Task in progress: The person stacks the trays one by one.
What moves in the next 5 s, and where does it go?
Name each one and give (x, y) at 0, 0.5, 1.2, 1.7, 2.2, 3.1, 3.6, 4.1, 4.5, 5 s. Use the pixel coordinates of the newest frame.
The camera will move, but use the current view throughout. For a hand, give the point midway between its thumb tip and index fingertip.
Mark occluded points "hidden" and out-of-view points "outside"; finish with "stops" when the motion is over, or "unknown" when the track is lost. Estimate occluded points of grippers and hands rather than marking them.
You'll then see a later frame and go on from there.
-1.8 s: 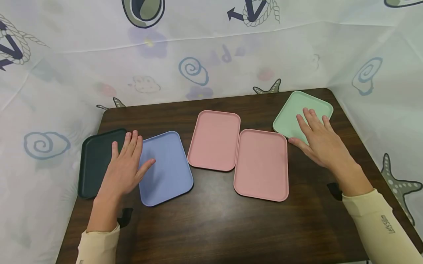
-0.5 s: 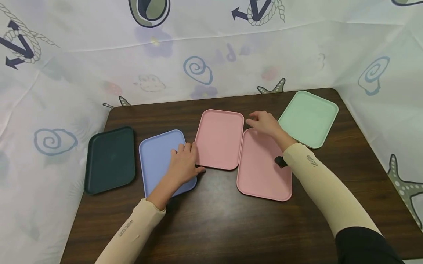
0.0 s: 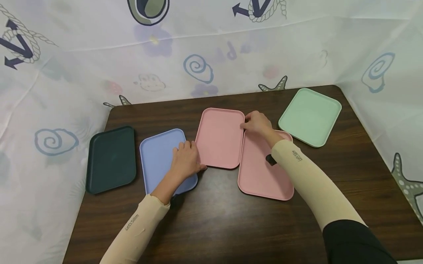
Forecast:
left hand: (195, 156) (196, 157) (196, 159) (196, 158) (196, 157) (196, 156) (219, 178) (236, 185) (239, 182) (240, 182)
right hand: (237, 122) (237, 122) (230, 117) (229, 115) (229, 115) (231, 115) (262, 120) (292, 142) (286, 150) (285, 151)

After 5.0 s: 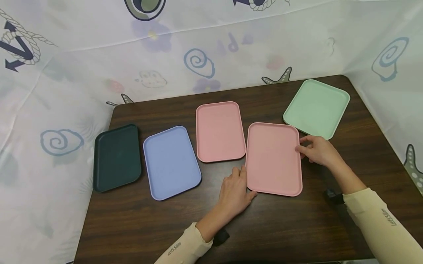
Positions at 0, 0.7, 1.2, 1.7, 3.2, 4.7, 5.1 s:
pink tray: (274, 159) (275, 158) (270, 154) (257, 148) (224, 135) (220, 130) (220, 130)
left hand: (245, 178) (246, 178) (241, 176) (229, 172) (201, 159) (197, 154) (197, 153)
right hand: (291, 145) (292, 143) (288, 138) (273, 130) (238, 118) (234, 114) (234, 114)

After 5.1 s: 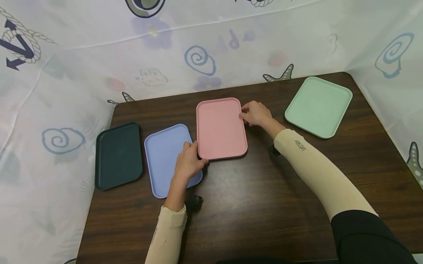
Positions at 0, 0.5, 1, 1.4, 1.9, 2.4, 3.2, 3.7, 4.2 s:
left hand: (198, 151) (198, 151) (196, 151) (184, 158) (153, 173) (145, 185) stops
right hand: (235, 112) (235, 113) (236, 116) (235, 119) (208, 156) (196, 169) (194, 167) stops

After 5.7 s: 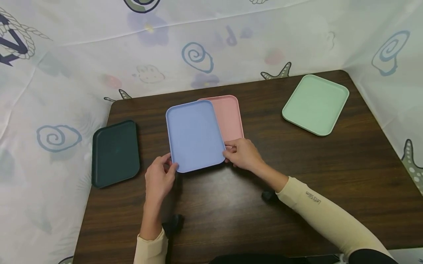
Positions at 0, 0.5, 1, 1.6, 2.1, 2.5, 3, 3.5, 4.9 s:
blue tray: (196, 136) (207, 132) (213, 128) (218, 126) stops
left hand: (169, 159) (180, 153) (186, 148) (190, 144) (191, 143) (191, 142) (191, 142) (191, 142) (246, 132)
right hand: (218, 147) (228, 144) (232, 142) (237, 140) (237, 139) (237, 138) (237, 138) (237, 138) (292, 119)

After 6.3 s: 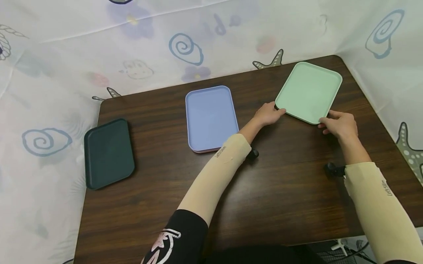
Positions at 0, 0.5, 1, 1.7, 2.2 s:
light green tray: (309, 92) (308, 95) (304, 95) (303, 94) (293, 91)
left hand: (275, 108) (272, 107) (267, 108) (267, 107) (262, 111)

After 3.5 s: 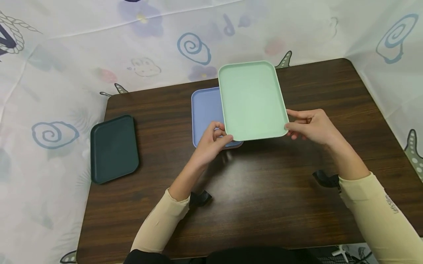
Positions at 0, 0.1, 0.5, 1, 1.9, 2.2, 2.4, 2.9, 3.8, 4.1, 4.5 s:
light green tray: (253, 100) (249, 102) (234, 106) (219, 109) (215, 114) stops
left hand: (223, 133) (219, 135) (205, 140) (191, 141) stops
right hand: (279, 118) (275, 119) (260, 121) (243, 125) (235, 127) stops

